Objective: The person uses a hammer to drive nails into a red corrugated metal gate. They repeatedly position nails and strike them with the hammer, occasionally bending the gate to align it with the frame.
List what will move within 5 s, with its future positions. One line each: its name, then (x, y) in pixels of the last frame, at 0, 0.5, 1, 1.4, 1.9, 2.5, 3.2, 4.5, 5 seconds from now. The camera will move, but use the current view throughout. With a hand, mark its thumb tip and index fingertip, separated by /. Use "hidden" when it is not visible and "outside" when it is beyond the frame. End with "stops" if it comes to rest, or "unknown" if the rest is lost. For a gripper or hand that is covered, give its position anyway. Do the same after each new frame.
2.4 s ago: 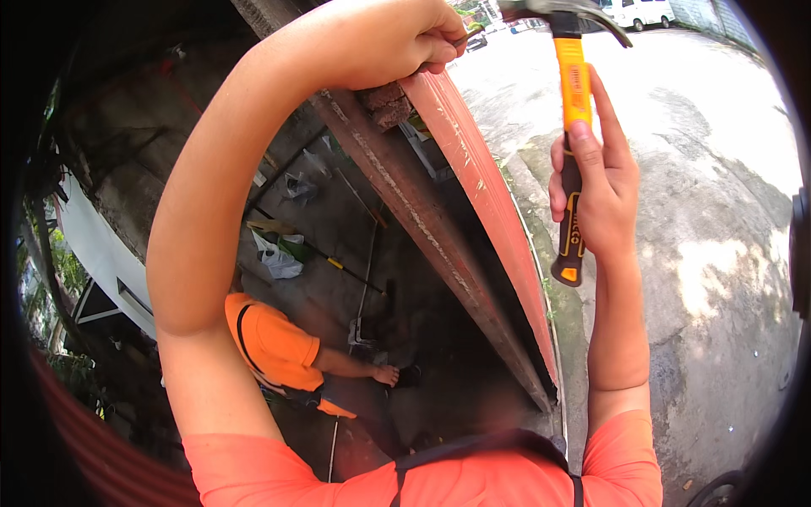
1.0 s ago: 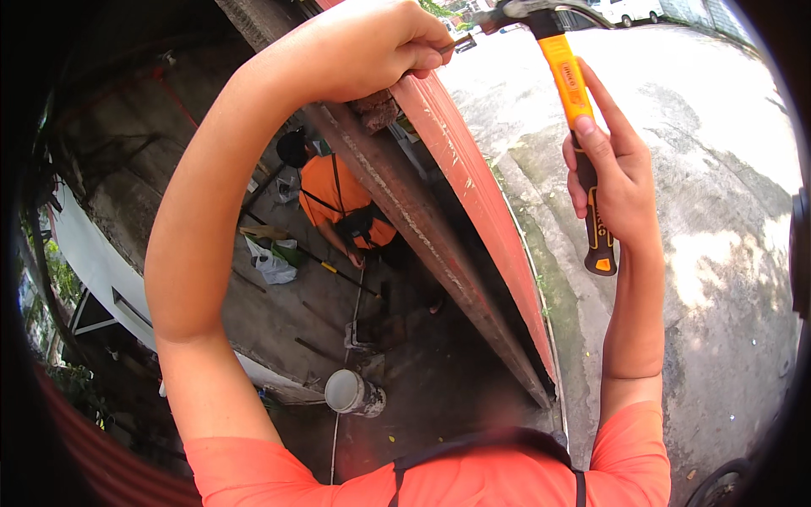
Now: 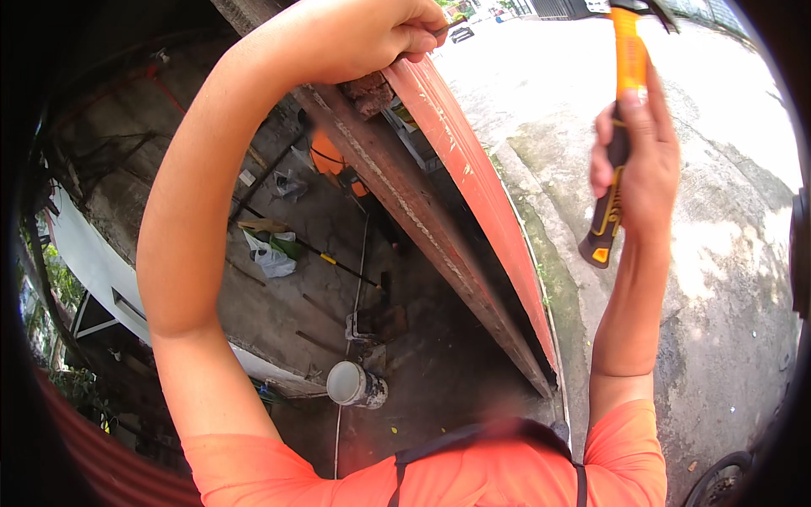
claw hammer with yellow and black handle: (630, 96) (620, 98) (585, 108) (596, 100) (581, 100) (586, 107) (602, 168) (520, 95) (573, 72)
long dark nail: (452, 24) (451, 27) (441, 24) (445, 29) (442, 28) (444, 21) hidden (367, 26) (368, 24)
left hand: (435, 41)/(440, 33) (430, 43)/(435, 36) (420, 43)/(414, 34) (421, 45)/(416, 33) (422, 44)/(418, 34) (422, 38)/(411, 29) (406, 30)/(401, 27) (364, 42)/(355, 35) (363, 44)/(356, 38)
right hand: (616, 97)/(612, 52) (621, 94)/(618, 53) (588, 114)/(581, 63) (601, 96)/(595, 48) (580, 101)/(574, 56) (586, 111)/(589, 61) (601, 177)/(604, 103) (525, 85)/(518, 23) (570, 74)/(570, 17)

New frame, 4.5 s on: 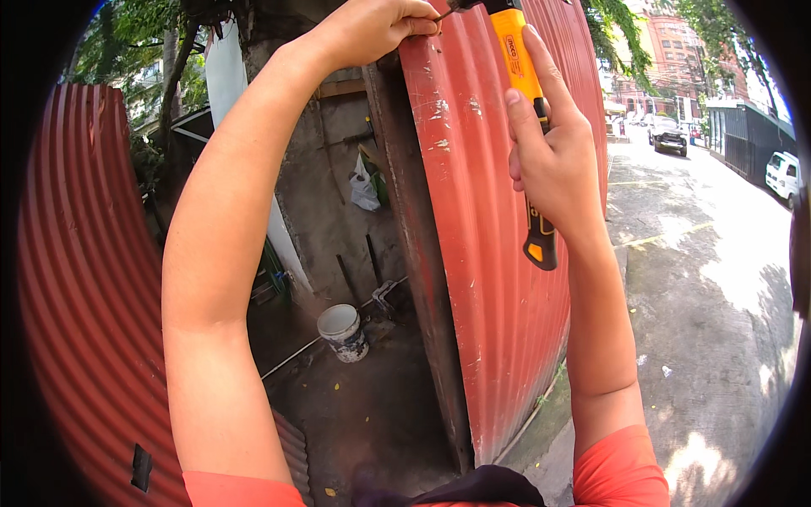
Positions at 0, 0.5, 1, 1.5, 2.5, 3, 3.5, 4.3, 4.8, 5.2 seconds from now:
claw hammer with yellow and black handle: (530, 101) (602, 99) (534, 109) (543, 102) (590, 104) (568, 100) (530, 98) (559, 98) (555, 100) (580, 98)
right hand: (534, 90)/(552, 34) (588, 92)/(618, 42) (527, 119)/(540, 63) (532, 98)/(556, 41) (578, 95)/(611, 43) (547, 97)/(573, 36) (520, 109)/(535, 42) (552, 96)/(567, 33) (542, 97)/(561, 36) (561, 95)/(591, 35)

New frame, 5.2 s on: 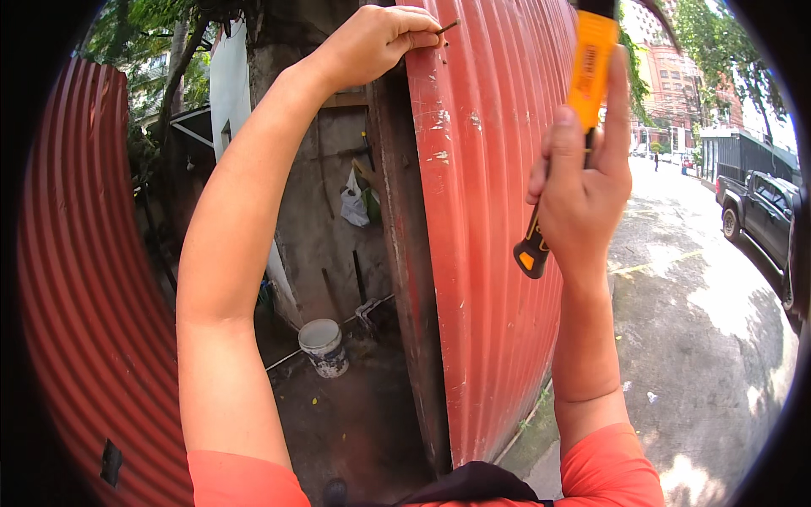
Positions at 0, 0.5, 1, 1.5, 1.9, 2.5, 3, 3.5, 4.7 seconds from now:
claw hammer with yellow and black handle: (583, 114) (585, 126) (557, 116) (526, 119) (560, 115) (566, 117) (620, 121) (580, 122) (585, 166)
right hand: (564, 110)/(597, 51) (574, 124)/(610, 65) (546, 121)/(568, 60) (519, 116)/(536, 51) (550, 117)/(572, 50) (564, 114)/(590, 55) (577, 124)/(620, 77) (549, 124)/(587, 70) (573, 181)/(565, 147)

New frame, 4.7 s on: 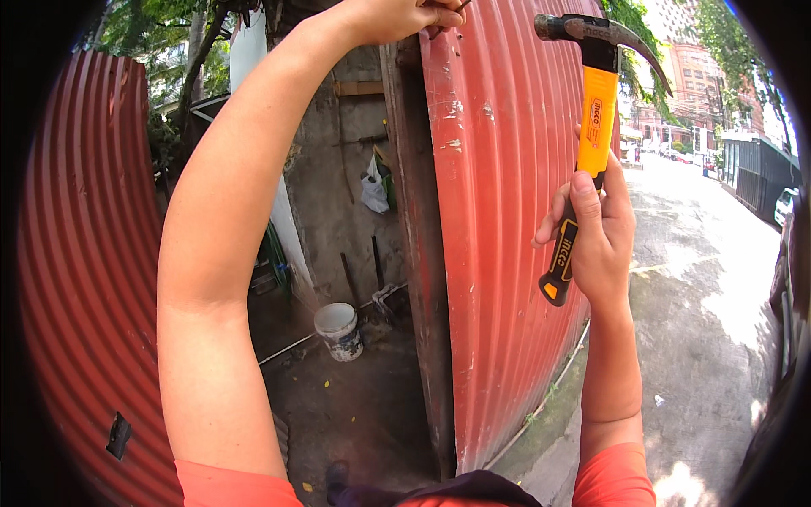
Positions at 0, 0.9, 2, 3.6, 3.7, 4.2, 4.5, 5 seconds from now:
claw hammer with yellow and black handle: (593, 158) (548, 135) (540, 111) (543, 111) (545, 111) (596, 104) (564, 109) (648, 106)
long dark nail: (463, 5) (461, 22) (466, 22) (444, 31) stops
left hand: (459, 21)/(459, 16) (449, 31)/(451, 29) (451, 30)/(456, 24) (445, 98)/(423, 14) (443, 99)/(422, 14) (439, 92)/(418, 10) stops
right hand: (580, 173)/(575, 140) (542, 140)/(527, 154) (529, 117)/(533, 146) (538, 117)/(546, 144) (538, 116)/(544, 144) (578, 105)/(571, 135) (553, 115)/(557, 141) (629, 100)/(609, 129)

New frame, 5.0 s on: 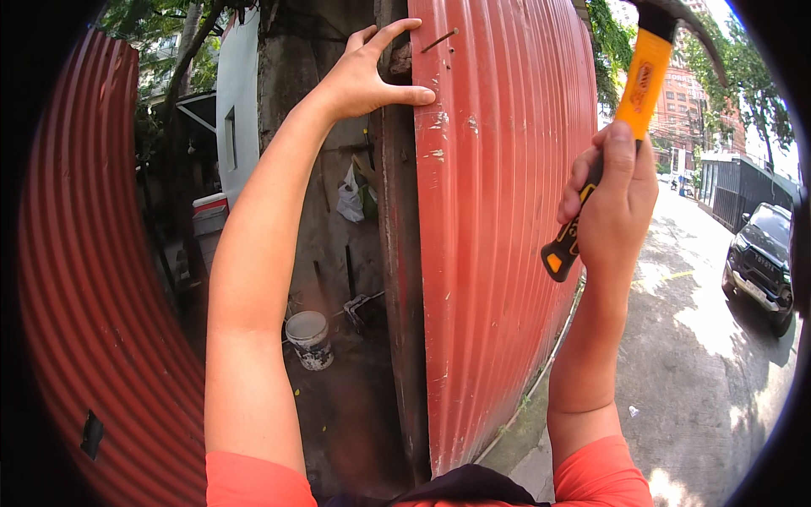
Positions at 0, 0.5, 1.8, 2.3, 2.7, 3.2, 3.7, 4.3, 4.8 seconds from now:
claw hammer with yellow and black handle: (631, 124) (586, 101) (597, 112) (562, 107) (532, 113) (512, 125) (590, 123) (553, 138) (499, 121)
right hand: (613, 119)/(592, 145) (567, 102)/(555, 130) (586, 114)/(568, 143) (540, 114)/(538, 142) (533, 114)/(532, 141) (503, 132)/(509, 157) (580, 129)/(565, 156) (543, 141)/(536, 159) (495, 122)/(499, 146)

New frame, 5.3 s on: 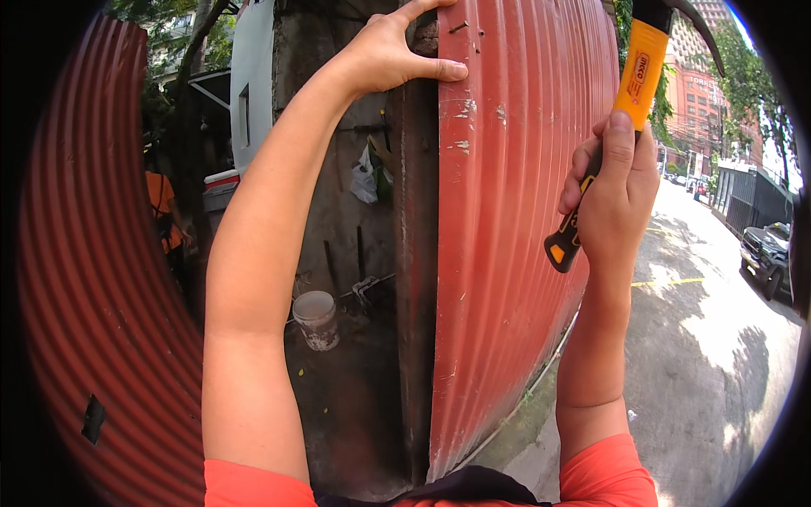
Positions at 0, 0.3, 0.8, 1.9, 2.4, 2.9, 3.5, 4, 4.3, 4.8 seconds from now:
claw hammer with yellow and black handle: (630, 114) (599, 111) (569, 103) (542, 113) (676, 130) (528, 122) (514, 135) (561, 123) (574, 124) (523, 123)
left hand: (470, 72)/(453, 1) (465, 78)/outside (468, 81)/(457, 1) (466, 83)/(454, 3) (458, 84)/(446, 4) (464, 85)/(453, 3) (462, 103)/outside (452, 94)/(439, 3) (455, 100)/(444, 2) (460, 101)/outside
right hand: (584, 113)/(577, 142) (588, 107)/(579, 135) (549, 101)/(546, 126) (550, 106)/(548, 137) (643, 120)/(611, 142) (531, 116)/(531, 140) (496, 142)/(510, 149) (541, 128)/(546, 143) (542, 126)/(547, 140) (531, 127)/(542, 143)

